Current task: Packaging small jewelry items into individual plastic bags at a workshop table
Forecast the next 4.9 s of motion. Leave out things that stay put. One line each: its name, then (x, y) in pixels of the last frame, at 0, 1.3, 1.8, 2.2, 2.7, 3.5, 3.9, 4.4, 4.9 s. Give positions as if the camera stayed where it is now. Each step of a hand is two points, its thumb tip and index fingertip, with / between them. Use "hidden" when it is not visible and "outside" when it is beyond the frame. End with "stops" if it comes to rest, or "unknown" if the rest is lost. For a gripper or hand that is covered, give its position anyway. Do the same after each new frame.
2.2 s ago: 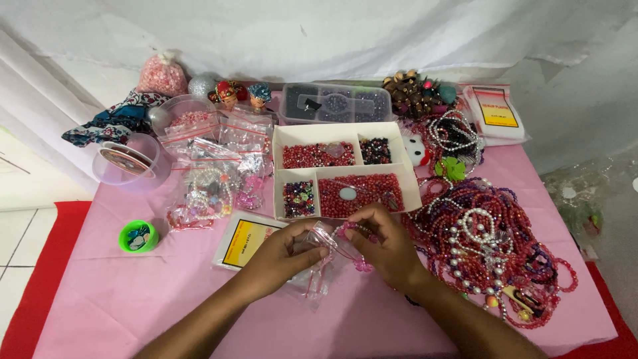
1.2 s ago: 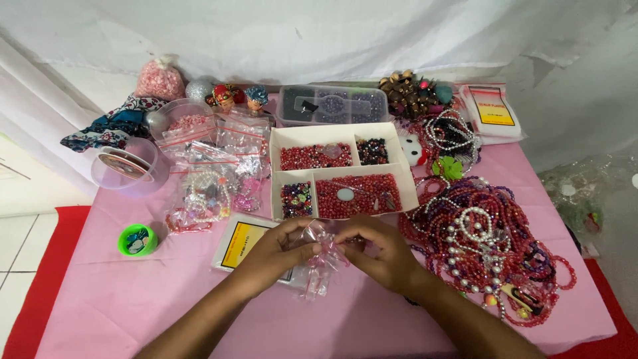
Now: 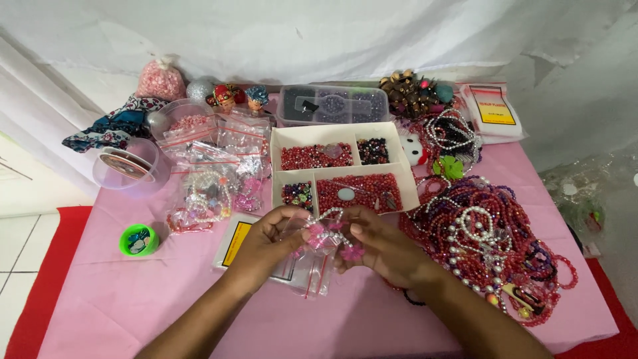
silver bead bracelet with pink flower charms: (333, 235) (335, 231) (333, 229) (327, 234) (326, 233) (329, 237) (326, 251) (322, 232) (321, 232)
small clear zip bag: (313, 239) (318, 250) (314, 245) (311, 240) (311, 238) (313, 260) (313, 264) (309, 253) (310, 254)
left hand: (307, 233)/(307, 211) (320, 249)/(328, 223) (316, 242)/(323, 226) (312, 236)/(316, 230) (314, 233)/(319, 220) (323, 255)/(332, 229) (327, 260)/(337, 241) (315, 239)/(325, 228) (316, 242)/(326, 225)
right hand: (349, 228)/(336, 221) (362, 220)/(354, 216) (352, 234)/(359, 225) (334, 246)/(328, 232) (347, 229)/(343, 237) (353, 223)/(345, 222) (339, 246)/(330, 242) (342, 242)/(335, 225) (348, 230)/(336, 210)

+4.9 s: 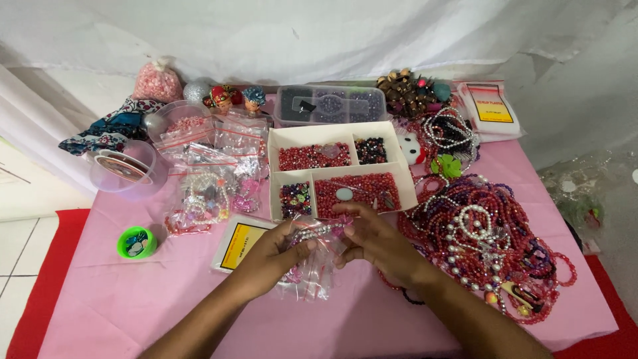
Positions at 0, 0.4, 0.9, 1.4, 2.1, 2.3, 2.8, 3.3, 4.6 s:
right hand: (346, 231)/(333, 210) (354, 224)/(347, 210) (350, 230)/(345, 214) (345, 232)/(338, 221) (347, 236)/(339, 221) (344, 237)/(336, 222) (341, 242)/(332, 225) (333, 245)/(330, 235) (340, 237)/(334, 219)

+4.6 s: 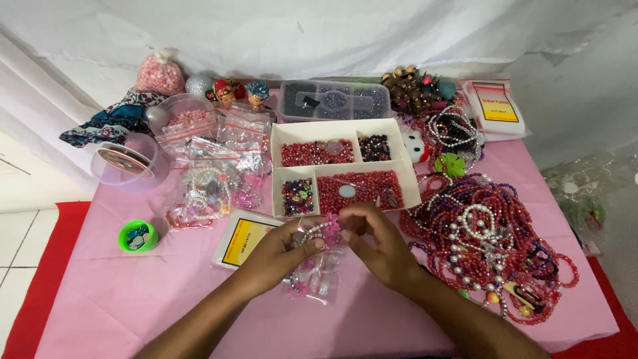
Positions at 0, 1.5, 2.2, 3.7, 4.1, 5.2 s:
silver bead bracelet with pink flower charms: (321, 231) (329, 227) (340, 237) (338, 290) (337, 290) (331, 287)
small clear zip bag: (310, 254) (329, 230) (341, 234) (338, 281) (338, 282) (331, 277)
left hand: (322, 241)/(329, 220) (314, 236)/(324, 223) (323, 249)/(334, 234) (328, 255)/(327, 247) (329, 258)/(325, 253) (320, 249)/(316, 249)
right hand: (345, 234)/(338, 215) (356, 225)/(354, 223) (374, 210)/(361, 209) (331, 254)/(329, 246) (332, 255)/(332, 251) (336, 253)/(338, 252)

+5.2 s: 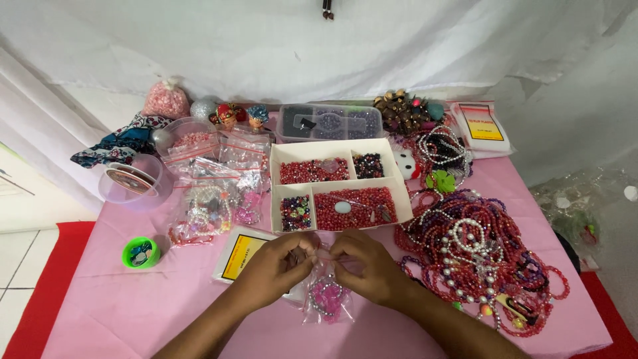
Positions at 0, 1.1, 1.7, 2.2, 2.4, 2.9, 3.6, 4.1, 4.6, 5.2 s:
silver bead bracelet with pink flower charms: (327, 298) (324, 301) (325, 300) (326, 297) (325, 298) (326, 297) (314, 285) (310, 281) stops
small clear zip bag: (327, 288) (325, 290) (325, 291) (326, 289) (325, 290) (326, 288) (316, 276) (313, 272) stops
left hand: (316, 261)/(312, 261) (323, 268)/(316, 268) (321, 265)/(318, 265) (323, 263)/(309, 265) (322, 262)/(312, 265) (321, 261)/(312, 263) (311, 247)/(306, 249) (306, 243)/(299, 247) stops

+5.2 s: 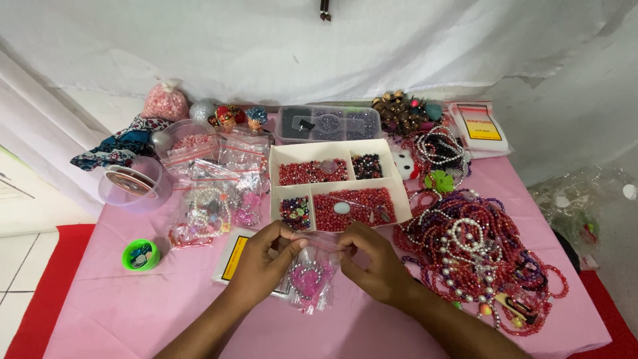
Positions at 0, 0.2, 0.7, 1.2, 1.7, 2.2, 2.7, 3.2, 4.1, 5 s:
silver bead bracelet with pink flower charms: (308, 279) (308, 279) (310, 280) (311, 276) (314, 274) (317, 272) (321, 250) (327, 261) (304, 225) (245, 217)
small clear zip bag: (311, 270) (311, 270) (313, 272) (314, 267) (317, 265) (330, 257) (313, 234) (324, 248) (297, 213) (242, 209)
left hand: (303, 242)/(297, 246) (304, 242)/(298, 247) (303, 241)/(296, 245) (301, 240)/(295, 244) (301, 240)/(294, 245) (325, 283)/(330, 247) (305, 245)/(315, 233) (325, 276)/(327, 266) (294, 231)/(290, 237) (241, 207)/(225, 176)
right hand: (338, 256)/(342, 257) (339, 256)/(340, 256) (341, 251)/(344, 254) (340, 242)/(340, 247) (343, 237)/(347, 247) (361, 227)/(357, 232) (332, 260)/(318, 228) (336, 254)/(322, 248) (335, 245)/(328, 248) (348, 238)/(340, 243)

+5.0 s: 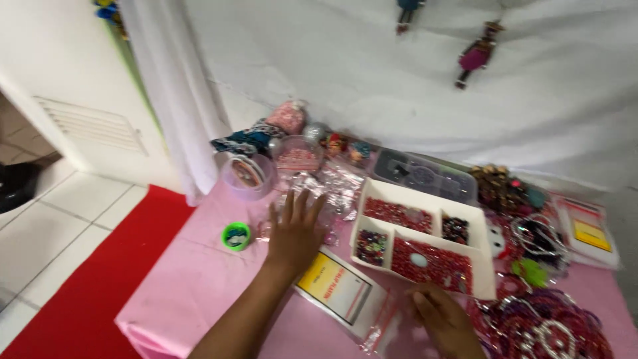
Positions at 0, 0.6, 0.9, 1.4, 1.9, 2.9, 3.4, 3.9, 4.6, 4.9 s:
silver bead bracelet with pink flower charms: (336, 239) (303, 221) stops
small clear zip bag: (335, 231) (304, 217) stops
small clear zip bag: hidden hidden hidden hidden hidden (399, 303) (421, 295) (411, 322) (392, 300) (433, 275)
left hand: (328, 226)/(323, 195) (369, 265)/(381, 254) outside/(401, 295) (371, 344)/(398, 286) (380, 345)/(403, 291) (381, 344)/(403, 287) (381, 346)/(400, 290) (402, 327)/(409, 285) (379, 272)/(379, 275) (375, 268)/(373, 267)
right hand: (418, 295)/(408, 296) (407, 301)/(399, 301) (403, 304)/(402, 306) (393, 316)/(401, 315) (405, 302)/(402, 316) (409, 298)/(412, 307) (448, 286)/(435, 295) (428, 299)/(419, 311) (409, 310)/(403, 321) (436, 298)/(433, 309)

